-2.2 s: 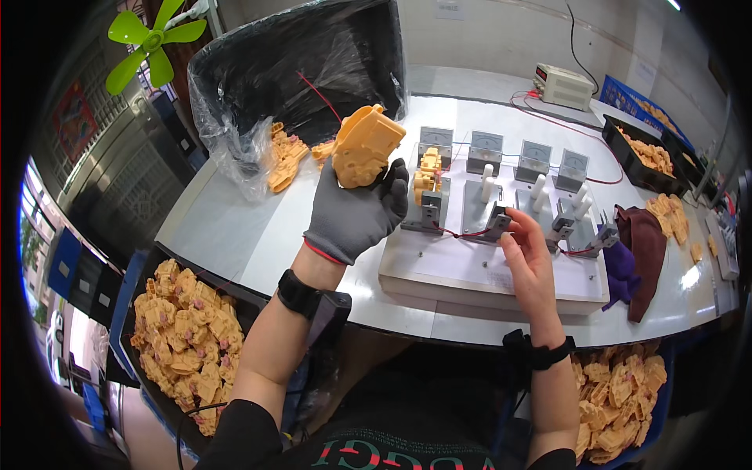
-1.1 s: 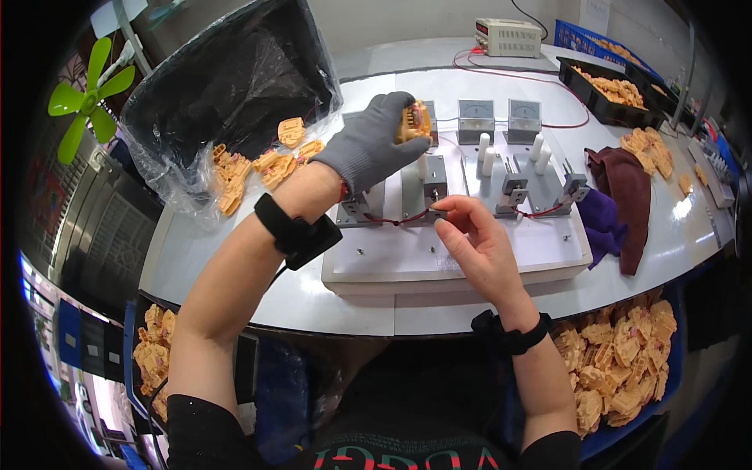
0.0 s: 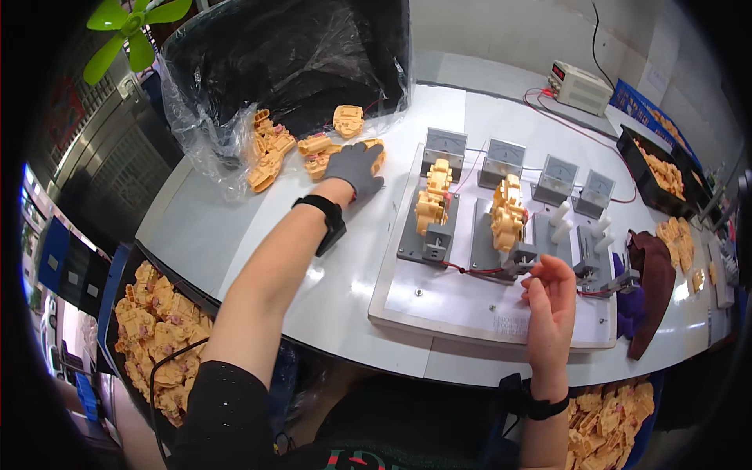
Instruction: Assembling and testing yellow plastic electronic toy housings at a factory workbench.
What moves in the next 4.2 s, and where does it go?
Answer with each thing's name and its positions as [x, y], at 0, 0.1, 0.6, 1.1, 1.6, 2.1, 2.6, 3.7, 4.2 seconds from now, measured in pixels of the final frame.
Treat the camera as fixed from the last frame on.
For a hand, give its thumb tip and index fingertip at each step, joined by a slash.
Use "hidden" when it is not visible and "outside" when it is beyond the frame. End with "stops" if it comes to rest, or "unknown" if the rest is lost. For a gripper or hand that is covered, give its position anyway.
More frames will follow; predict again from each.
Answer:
yellow plastic toy housing: [371, 155] [377, 160] [358, 186] [529, 338] [513, 270] [510, 236] [496, 208] [586, 188] [569, 239]
left hand: [376, 176]/[375, 143] [378, 182]/[378, 152] [350, 218]/[350, 178] [504, 354]/[515, 276] [464, 238]/[491, 244] [459, 208]/[484, 214] [436, 198]/[508, 214] [585, 197]/[574, 153] [550, 249]/[573, 210]
right hand: [532, 282]/[542, 254] [532, 286]/[542, 257] [529, 288]/[542, 258] [522, 341]/[561, 315] [590, 286]/[605, 265] [578, 282]/[587, 259] [576, 283]/[584, 260] [579, 289]/[576, 280] [574, 288]/[576, 275]

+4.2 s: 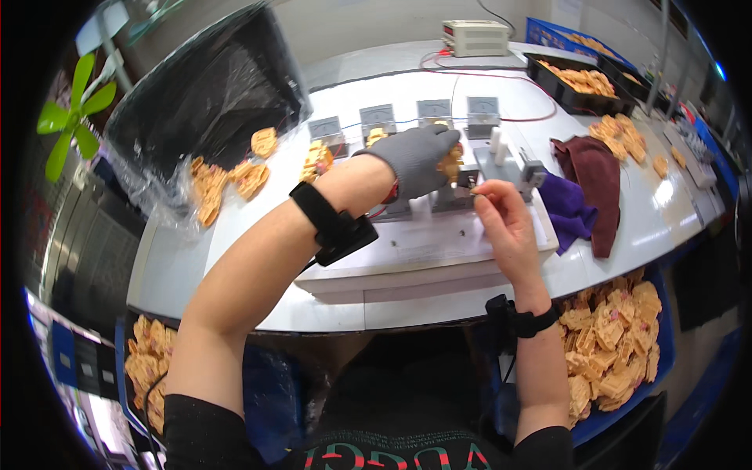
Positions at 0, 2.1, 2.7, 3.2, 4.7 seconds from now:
yellow plastic toy housing: [253, 181] [272, 207] [285, 232] [286, 219] [496, 103]
left hand: [444, 178]/[459, 137] [218, 220]/[264, 195] [234, 229]/[289, 213] [234, 208]/[300, 199] [506, 121]/[491, 94]

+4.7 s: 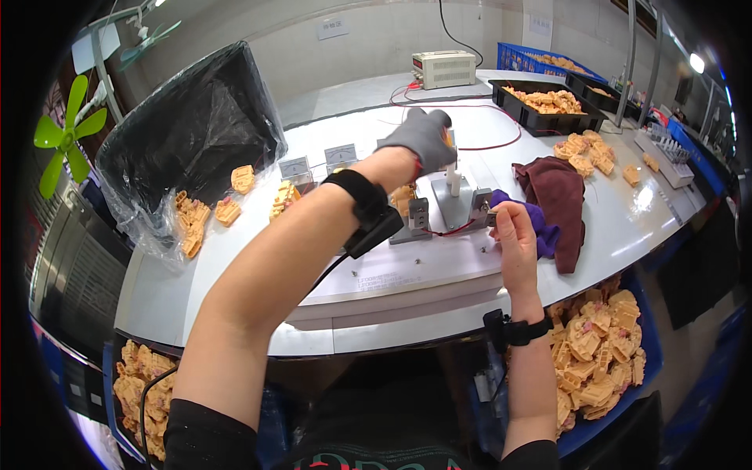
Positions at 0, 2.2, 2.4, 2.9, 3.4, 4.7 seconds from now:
yellow plastic toy housing: [447, 136] [465, 181] stops
left hand: [454, 153]/[442, 128] [275, 292]/[277, 283] [275, 306]/[278, 295] [285, 305]/[296, 289] [284, 296]/[295, 287] [236, 368]/[241, 357]
right hand: [499, 212]/[494, 214] [548, 186]/[539, 188] [533, 188]/[525, 193] [532, 183]/[525, 194] [538, 181]/[530, 189] [417, 297]/[419, 299]

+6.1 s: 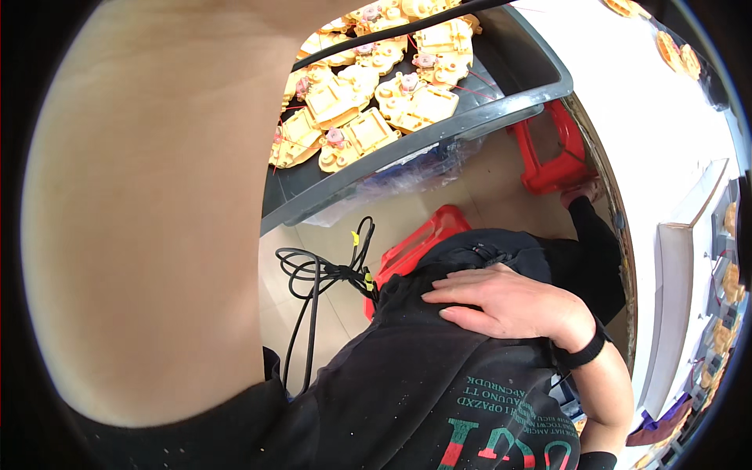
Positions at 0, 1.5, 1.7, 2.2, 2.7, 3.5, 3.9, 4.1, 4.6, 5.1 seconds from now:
left hand: [514, 113]/[525, 97] [665, 190]/[657, 183] [663, 193]/[662, 186] [662, 189]/[664, 184] [658, 183]/[661, 179] [661, 184]/[664, 179] [664, 190]/[665, 185] [662, 188]/[664, 184] [663, 189]/[666, 185] [659, 195]/[663, 189]
right hand: [450, 316]/[432, 297] [668, 402]/[671, 400] [668, 404]/[671, 405] [667, 405]/[667, 401] [668, 402]/[667, 399] [668, 403]/[667, 398] [667, 405]/[666, 399] [667, 404]/[666, 399] [669, 403]/[667, 400] [681, 367]/[683, 365]

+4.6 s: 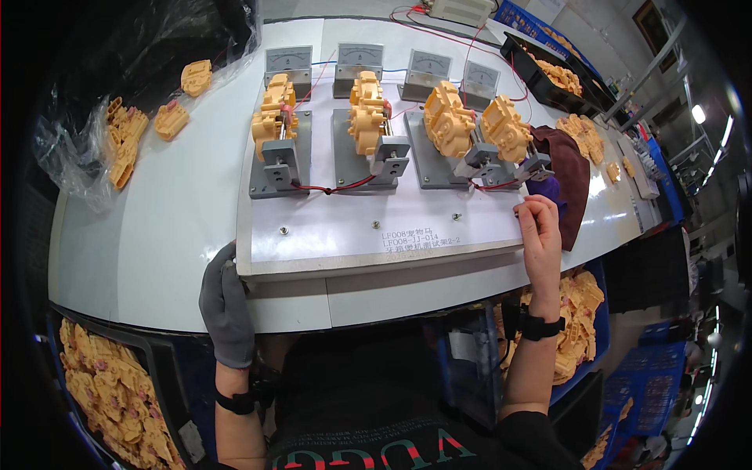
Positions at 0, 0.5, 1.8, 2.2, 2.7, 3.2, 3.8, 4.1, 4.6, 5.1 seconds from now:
left hand: [225, 267]/[233, 245] [230, 271]/[237, 249] [247, 269]/[243, 243] [251, 268]/[243, 247] [257, 269]/[245, 243] [252, 266]/[244, 246] [245, 254]/[238, 226] [287, 247]/[281, 222] [371, 241]/[374, 217] [373, 225]/[369, 223]
right hand: [524, 211]/[521, 211] [463, 219]/[462, 213] [400, 221]/[404, 218] [378, 221]/[379, 213] [322, 225]/[322, 217] [314, 219]/[318, 215] [393, 242]/[391, 231] [482, 218]/[482, 207] [460, 219]/[462, 208] [512, 212]/[515, 209]

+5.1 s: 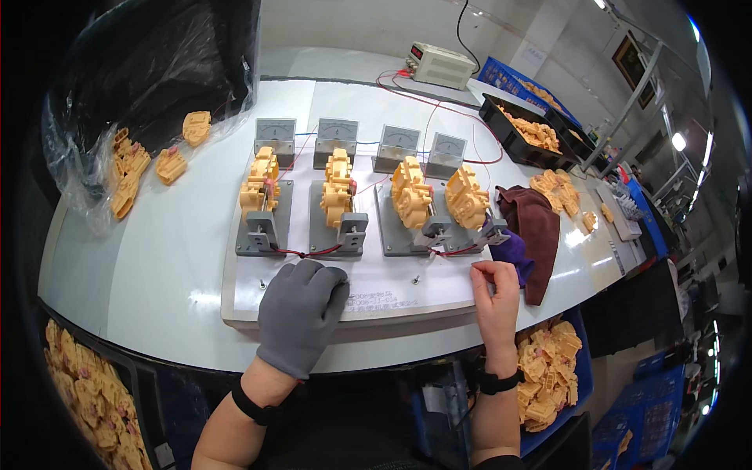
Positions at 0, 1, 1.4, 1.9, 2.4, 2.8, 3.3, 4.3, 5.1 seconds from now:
left hand: [342, 285]/[338, 284] [344, 287]/[339, 285] [342, 283]/[338, 280] [344, 289]/[341, 282] [264, 291]/[260, 281] [261, 292]/[259, 285] [234, 289]/[232, 277] [247, 280]/[246, 273] [216, 220]/[207, 189]
right hand: [477, 273]/[479, 269] [480, 276]/[485, 275] [420, 280]/[424, 273] [423, 282]/[427, 266] [367, 296]/[371, 287] [361, 298]/[365, 288] [351, 294]/[359, 286] [358, 289]/[364, 285] [275, 271]/[280, 228]

